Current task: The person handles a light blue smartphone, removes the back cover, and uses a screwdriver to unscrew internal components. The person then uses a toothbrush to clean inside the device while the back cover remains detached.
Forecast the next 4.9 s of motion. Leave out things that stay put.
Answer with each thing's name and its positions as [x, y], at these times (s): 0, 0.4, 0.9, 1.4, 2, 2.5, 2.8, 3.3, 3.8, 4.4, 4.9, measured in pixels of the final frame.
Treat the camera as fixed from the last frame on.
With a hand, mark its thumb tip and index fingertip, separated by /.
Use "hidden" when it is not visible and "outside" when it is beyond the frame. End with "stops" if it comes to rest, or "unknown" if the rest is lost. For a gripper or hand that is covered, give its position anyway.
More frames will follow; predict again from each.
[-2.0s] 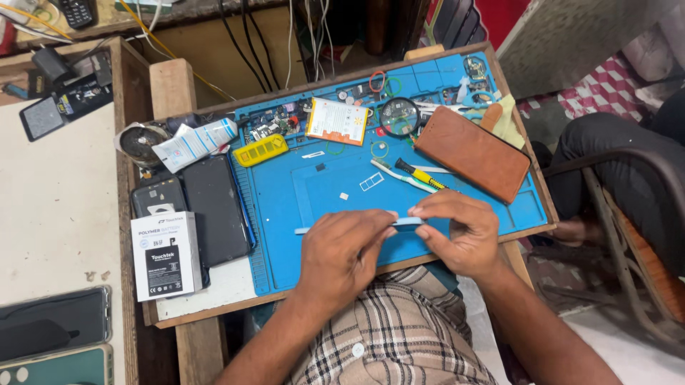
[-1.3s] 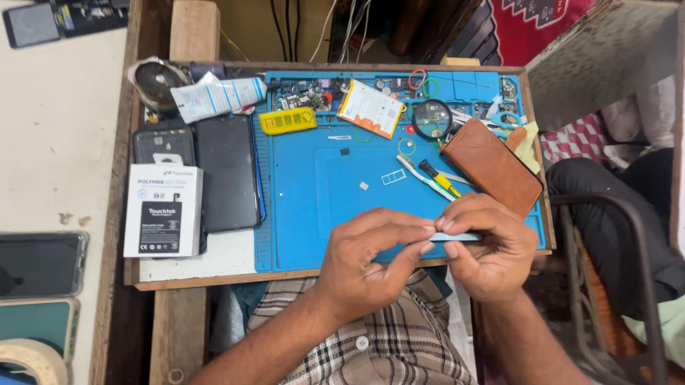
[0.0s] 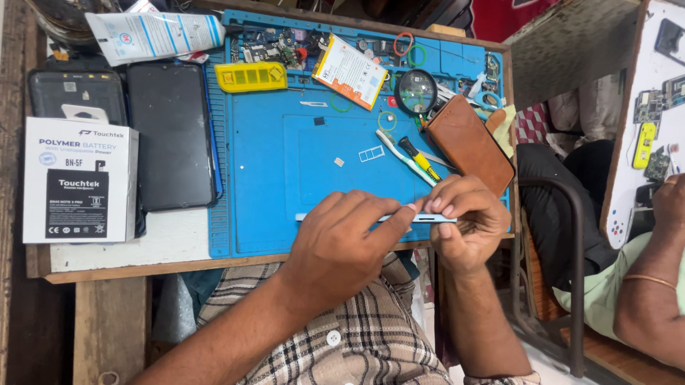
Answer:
light blue smartphone: [380, 218] [378, 220] [376, 222] [393, 189] [339, 176] [327, 173] [316, 171] [309, 166] [323, 194] [367, 199] [386, 200]
light blue phone back cover: [382, 217] [379, 218] [377, 220] [402, 172] [346, 172] [336, 168] [326, 166] [320, 163] [332, 161] [377, 177] [397, 183]
left hand: [393, 233]/[410, 211] [393, 234]/[413, 214] [387, 236]/[411, 215] [389, 216]/[396, 158] [363, 189]/[281, 106] [362, 188]/[283, 99] [349, 188]/[269, 103] [325, 190]/[278, 114] [359, 217]/[302, 131] [380, 226]/[377, 161] [384, 228]/[358, 138]
right hand: [443, 226]/[448, 213] [439, 227]/[446, 219] [442, 237]/[452, 219] [422, 188]/[422, 176] [396, 233]/[378, 200] [380, 224]/[363, 195] [371, 217]/[354, 188] [347, 200]/[337, 170] [341, 168]/[331, 139] [408, 197]/[394, 168] [427, 212]/[405, 172]

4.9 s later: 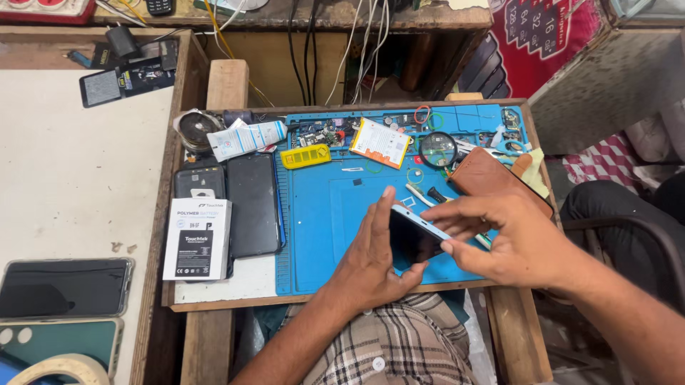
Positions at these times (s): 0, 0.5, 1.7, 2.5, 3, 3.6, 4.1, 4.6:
light blue smartphone: [414, 237] [416, 204] [375, 225] [366, 222] [392, 242] stops
light blue phone back cover: [422, 222] [420, 182] [379, 214] [379, 218] [416, 242] [414, 244] stops
left hand: [421, 265]/[383, 189] [417, 251]/[320, 181] [387, 214]/[336, 185] [403, 237]/[335, 167] [411, 265]/[380, 183] [420, 268]/[382, 184] stops
right hand: [447, 245]/[427, 214] [461, 226]/[457, 209] [427, 258]/[419, 228] [415, 271]/[408, 259] [420, 240]/[415, 222] [420, 228]/[411, 206] [415, 225]/[407, 209] [411, 227]/[406, 211]

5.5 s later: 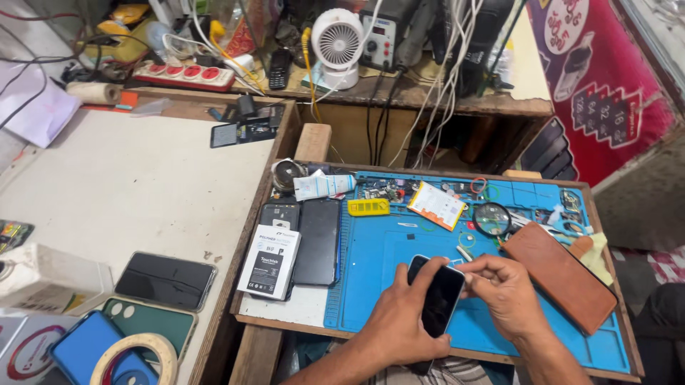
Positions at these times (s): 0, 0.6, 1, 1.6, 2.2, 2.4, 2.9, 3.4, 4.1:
light blue smartphone: [437, 299] [440, 314] [450, 317] [473, 337] [408, 269] [402, 266] [398, 264] [398, 265] [397, 279]
light blue phone back cover: hidden hidden hidden hidden [425, 272] [418, 268] [415, 265] [416, 267] [397, 279]
left hand: [445, 343]/[438, 258] [440, 361]/[440, 268] [447, 368]/[445, 267] [452, 372]/[475, 279] [433, 281]/[393, 209] [426, 273]/[379, 211] [424, 271]/[376, 211] [424, 274]/[376, 212] [391, 257]/[410, 241]
right hand: [466, 275]/[457, 270] [468, 293]/[448, 278] [468, 296]/[448, 280] [483, 302]/[467, 302] [467, 317]/[457, 289] [440, 333]/[428, 287] [436, 326]/[423, 285] [433, 323]/[423, 282] [426, 315]/[429, 293]

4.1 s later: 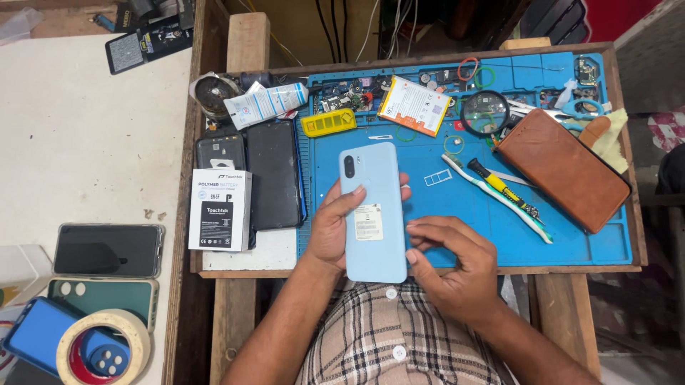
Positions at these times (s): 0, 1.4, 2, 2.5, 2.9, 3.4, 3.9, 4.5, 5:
light blue smartphone: [372, 213] [365, 203] [368, 202] [376, 206] [382, 208] [378, 213] [371, 237] stops
light blue phone back cover: [372, 213] [365, 203] [368, 202] [356, 225] [343, 229] [345, 233] [331, 252] [335, 252] [336, 255]
left hand: [361, 190]/[383, 165] [301, 192]/[359, 154] [352, 194]/[360, 157] [284, 211]/[373, 158] [307, 197]/[388, 162] [334, 222]/[361, 155] [313, 242]/[365, 173] [327, 239]/[359, 177] [328, 243]/[359, 179]
right hand: [409, 251]/[410, 226] [377, 266]/[415, 227] [396, 239]/[416, 227] [365, 282]/[382, 254] [351, 290]/[362, 257] [346, 321]/[366, 264] [505, 186]/[504, 179] [504, 191]/[503, 184] [501, 203]/[501, 185]

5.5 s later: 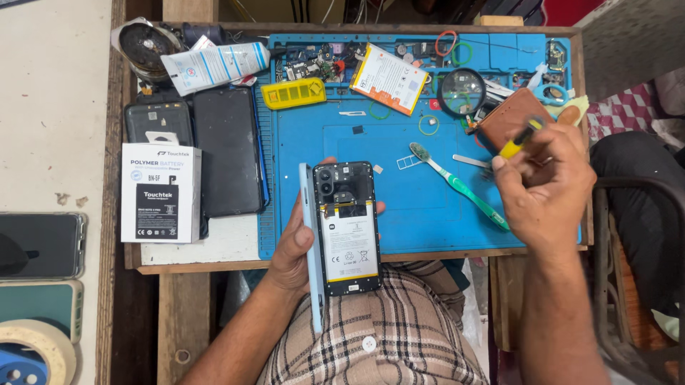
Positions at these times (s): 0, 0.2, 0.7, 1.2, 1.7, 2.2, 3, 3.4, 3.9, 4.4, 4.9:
light blue smartphone: [347, 228] [348, 228] [350, 230] [350, 233] [354, 237] stops
light blue phone back cover: [311, 246] [314, 246] [319, 250] [318, 253] [324, 256] stops
yellow and black screwdriver: [512, 149] [473, 164] [430, 169] [418, 178] [395, 196] [395, 200] [411, 199] [419, 187] [413, 198] [424, 186] [414, 199]
left hand: [309, 232]/[335, 159] [311, 230]/[335, 159] [320, 237]/[338, 161] [322, 243]/[340, 164] [329, 248]/[345, 168] [329, 250]/[347, 169] [333, 250]/[349, 168] [332, 248]/[350, 167] [335, 246]/[350, 168] [337, 249]/[350, 169] [339, 251]/[349, 169]
right hand: [502, 157]/[525, 138] [464, 167]/[492, 148] [418, 180]/[478, 172] [406, 193]/[466, 169] [383, 206]/[427, 192] [383, 211]/[421, 198] [398, 211]/[443, 197] [407, 196]/[457, 179] [405, 201]/[431, 191] [417, 195]/[480, 174] [415, 215]/[471, 199]

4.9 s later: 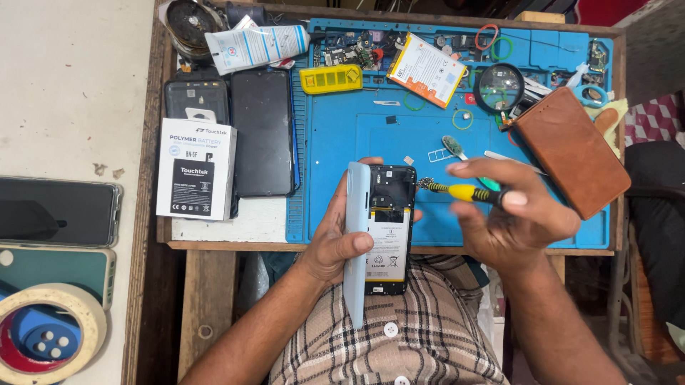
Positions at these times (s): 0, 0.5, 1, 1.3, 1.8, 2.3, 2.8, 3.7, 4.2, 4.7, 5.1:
yellow and black screwdriver: [461, 191] [463, 189] [461, 180] [477, 178] [533, 147] [489, 166] [500, 163] [485, 166] [468, 176] [462, 188] [461, 190]
right hand: [451, 210]/[516, 196] [462, 198]/[516, 190] [454, 193]/[506, 171] [458, 190]/[533, 171] [541, 146]/[602, 127] [473, 169]/[541, 144] [471, 169]/[464, 167] [448, 176]/[553, 151] [432, 179]/[513, 174] [434, 205]/[497, 183] [441, 221]/[489, 189]

